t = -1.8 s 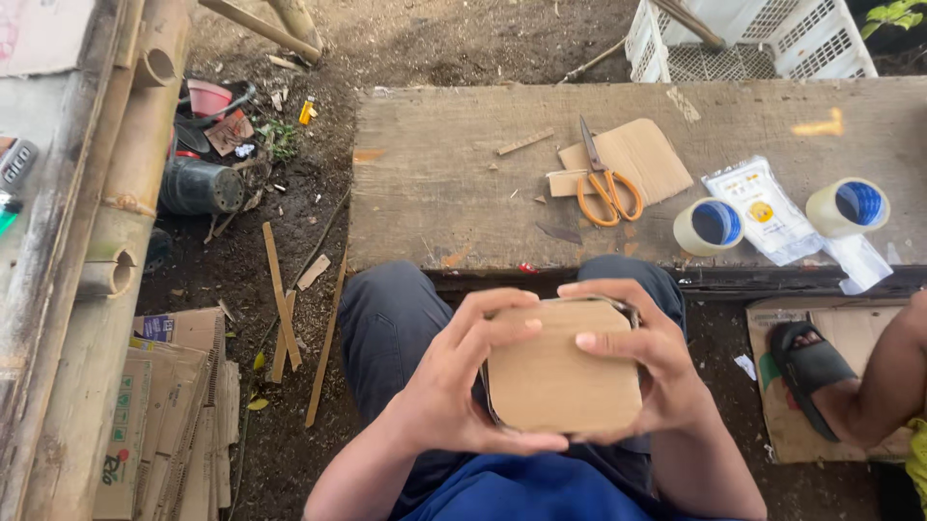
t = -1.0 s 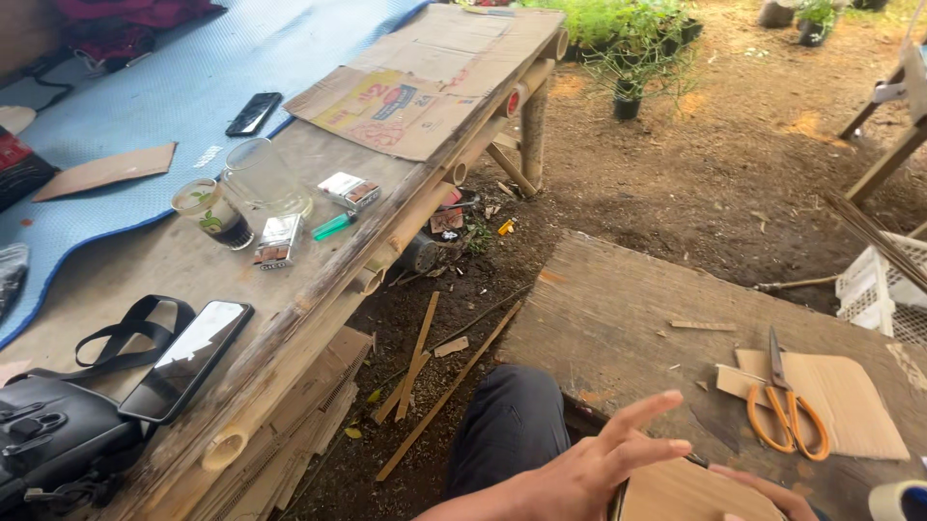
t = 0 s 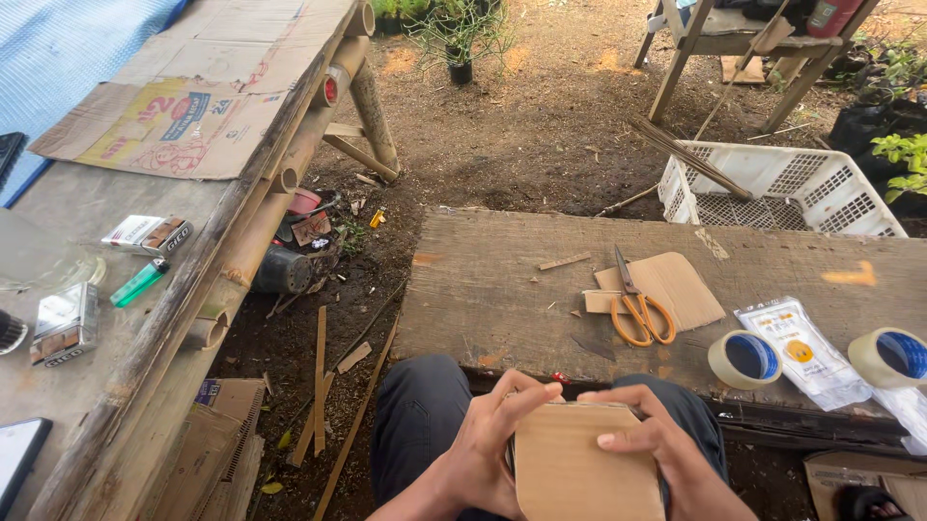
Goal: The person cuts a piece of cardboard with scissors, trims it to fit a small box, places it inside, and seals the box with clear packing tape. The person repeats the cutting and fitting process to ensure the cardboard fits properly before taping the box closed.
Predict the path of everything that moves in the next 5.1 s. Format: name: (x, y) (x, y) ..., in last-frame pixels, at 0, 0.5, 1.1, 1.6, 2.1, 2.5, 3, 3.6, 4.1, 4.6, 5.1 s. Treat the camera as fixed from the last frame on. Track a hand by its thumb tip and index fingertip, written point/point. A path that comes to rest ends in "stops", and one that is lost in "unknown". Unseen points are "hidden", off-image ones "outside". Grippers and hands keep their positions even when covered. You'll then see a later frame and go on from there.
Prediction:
small rounded cardboard piece: (585, 463) (572, 456) (570, 486) (586, 468) (582, 458) (564, 448) (580, 517) (570, 476) (521, 205) (535, 238) (530, 248)
orange-handled scissors: (634, 300) (634, 300) (634, 300) (634, 300) (634, 300) (634, 300) (634, 300) (634, 300) (620, 270) (607, 242) (589, 285)
tall taped cardboard box: (582, 466) (582, 459) (585, 486) (590, 461) (599, 460) (580, 456) (568, 495) (571, 477) (587, 416) stops
left hand: (562, 504)/(553, 389) outside/(500, 365) outside/(507, 417) (557, 503)/(566, 445) (556, 493)/(566, 428) outside/(543, 402) outside/(553, 469) (532, 484)/(541, 419) (525, 215)/(495, 193) (520, 233)/(518, 226) (491, 224)/(521, 227)
right hand: (610, 499)/(604, 438) outside/(587, 428) outside/(595, 471) (621, 475)/(612, 461) (605, 464)/(598, 438) outside/(577, 425) outside/(598, 502) (622, 477)/(610, 457) (613, 284)/(631, 265) (604, 245)/(593, 261) (604, 284)/(574, 313)

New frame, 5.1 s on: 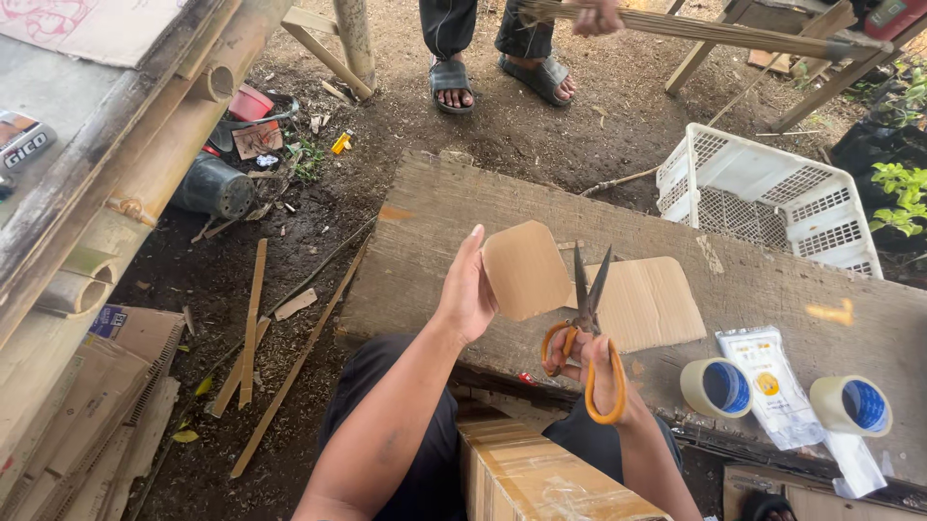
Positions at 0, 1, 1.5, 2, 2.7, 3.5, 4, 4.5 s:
small rounded cardboard piece: (526, 269) (567, 307) (538, 261) (537, 269) (538, 269) (529, 272) (543, 290) (543, 296)
orange-handled scissors: (587, 327) (675, 332) (593, 338) (581, 340) (582, 342) (577, 343) (584, 349) (582, 340)
left hand: (482, 231)/(518, 237) (550, 317)/(544, 283) (538, 276)/(533, 252) (534, 272)/(533, 240) (536, 274)/(532, 240) (541, 277)/(541, 260) (558, 298)/(562, 285) (557, 304)/(561, 296)
right hand: (609, 339)/(559, 351) (640, 322)/(636, 320) (605, 355)/(571, 353) (590, 360)/(558, 362) (575, 352)/(574, 360) (560, 357)/(578, 369) (571, 357)/(573, 365) (569, 350)/(564, 368)

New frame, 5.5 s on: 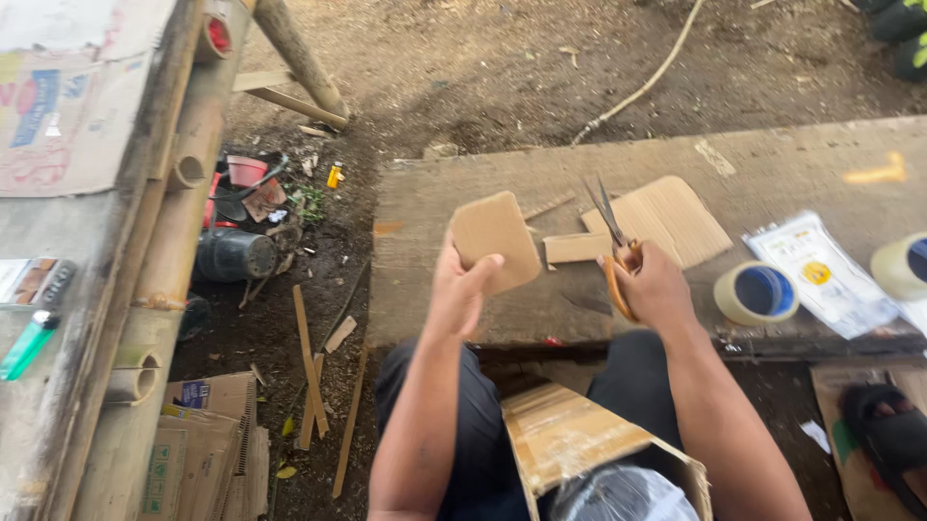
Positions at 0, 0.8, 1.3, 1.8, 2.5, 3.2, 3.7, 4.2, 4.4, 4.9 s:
small rounded cardboard piece: (495, 243) outside outside outside outside outside outside outside outside (583, 423)
orange-handled scissors: (618, 249) (621, 296) stops
tall taped cardboard box: (597, 457) outside outside outside outside outside outside outside (619, 514) (582, 378)
left hand: (505, 259)/(480, 212) outside outside outside outside outside outside outside outside (589, 502)/(551, 402)
right hand: (599, 258)/(624, 258) outside/(741, 491) outside outside outside outside outside outside outside (604, 499)/(596, 388)

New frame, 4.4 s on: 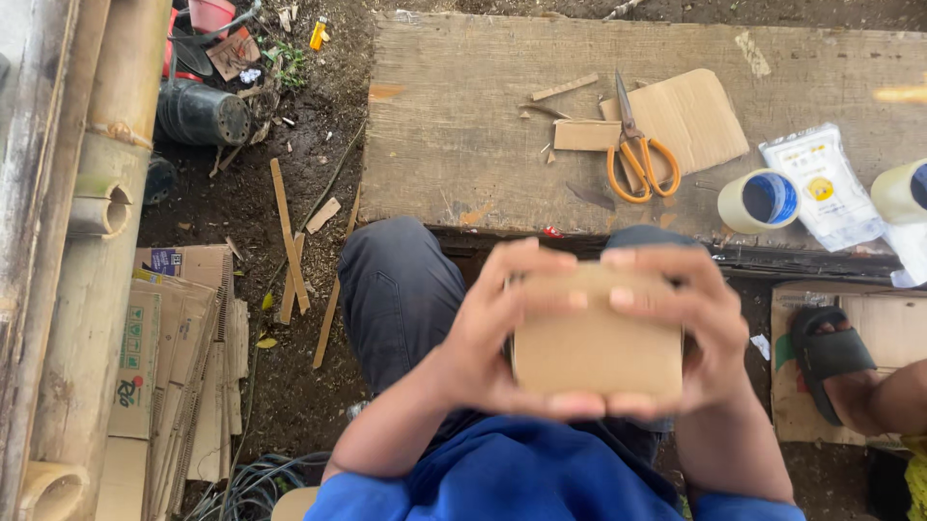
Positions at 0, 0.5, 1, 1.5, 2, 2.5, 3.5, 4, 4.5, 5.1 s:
small rounded cardboard piece: (597, 337) (615, 203) (604, 249) (596, 324) (591, 402) (581, 403) (545, 56) (518, 81) (522, 81) (512, 89)
orange-handled scissors: (634, 143) (634, 143) (634, 143) (634, 143) (634, 143) (634, 143) (637, 113) (676, 62) (597, 123) (575, 144)
tall taped cardboard box: (597, 344) (587, 229) (580, 252) (581, 322) (578, 359) (568, 355) (582, 280) stops
left hand: (590, 410)/(572, 300) (606, 276)/(590, 177) (594, 314)/(583, 212) (587, 388)/(576, 285) (569, 447)/(568, 370) (546, 440)/(550, 390) (538, 80)/(485, 20) (507, 76)/(504, 66) (514, 95)/(511, 79) (522, 88)/(519, 70)
right hand: (613, 402)/(624, 299) (623, 271)/(631, 176) (605, 312)/(623, 215) (625, 382)/(618, 285) (631, 454)/(612, 367) (651, 430)/(609, 382) (627, 138)/(653, 101) (645, 62)/(649, 81) (606, 131)/(573, 155) (554, 166)/(582, 163)

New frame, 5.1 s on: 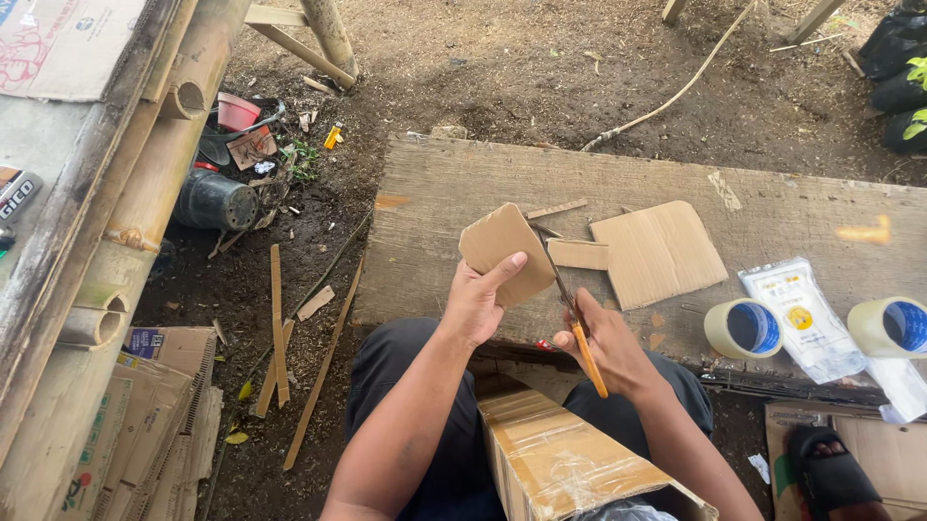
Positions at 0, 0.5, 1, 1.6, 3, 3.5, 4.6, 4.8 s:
small rounded cardboard piece: (508, 255) (508, 257) (503, 257) (490, 259) (494, 263) (508, 271) (519, 292) (521, 292)
orange-handled scissors: (571, 310) (571, 312) (568, 315) (556, 321) (557, 325) (558, 320) stops
left hand: (519, 257)/(516, 236) (518, 261)/(515, 237) (514, 263)/(508, 237) (507, 262)/(500, 239) (510, 268)/(505, 247) (523, 276)/(518, 252) (533, 281)/(532, 264) (529, 279)/(528, 260)
right hand: (550, 333)/(577, 322) (543, 344)/(582, 318) (540, 346)/(579, 325) (537, 346)/(577, 328) (537, 350)/(577, 332) (540, 345)/(578, 333) (541, 349)/(581, 334) (544, 341)/(582, 337)

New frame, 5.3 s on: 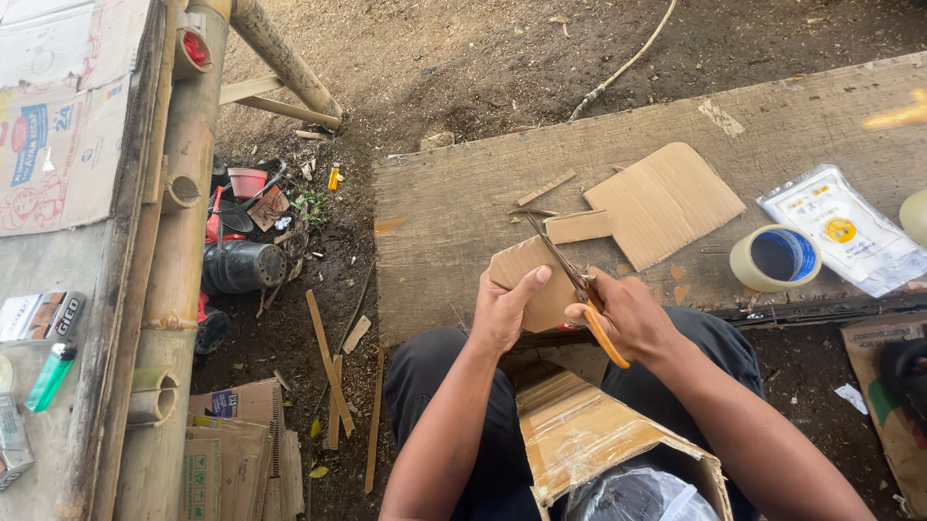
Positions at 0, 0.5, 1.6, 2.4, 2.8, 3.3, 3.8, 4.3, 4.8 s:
small rounded cardboard piece: (533, 284) (510, 269) (512, 292) (500, 248) (499, 247) (514, 309) outside outside outside
orange-handled scissors: (584, 294) (609, 262) (584, 294) (583, 288) (584, 286) (623, 234) (631, 292) stops
tall taped cardboard box: (611, 450) (611, 450) (611, 450) (611, 450) (611, 450) (611, 450) (611, 450) (641, 467) (638, 470)
left hand: (542, 272)/(543, 257) (505, 255)/(511, 232) (517, 272)/(524, 263) (499, 253)/(498, 237) (498, 253)/(498, 238) (507, 322)/(491, 250) outside outside outside
right hand: (562, 310)/(589, 293) (622, 243)/(592, 290) (563, 311)/(604, 302) (562, 293)/(587, 297) (563, 294)/(599, 299) (618, 264)/(640, 223) (682, 313)/(677, 270) outside outside

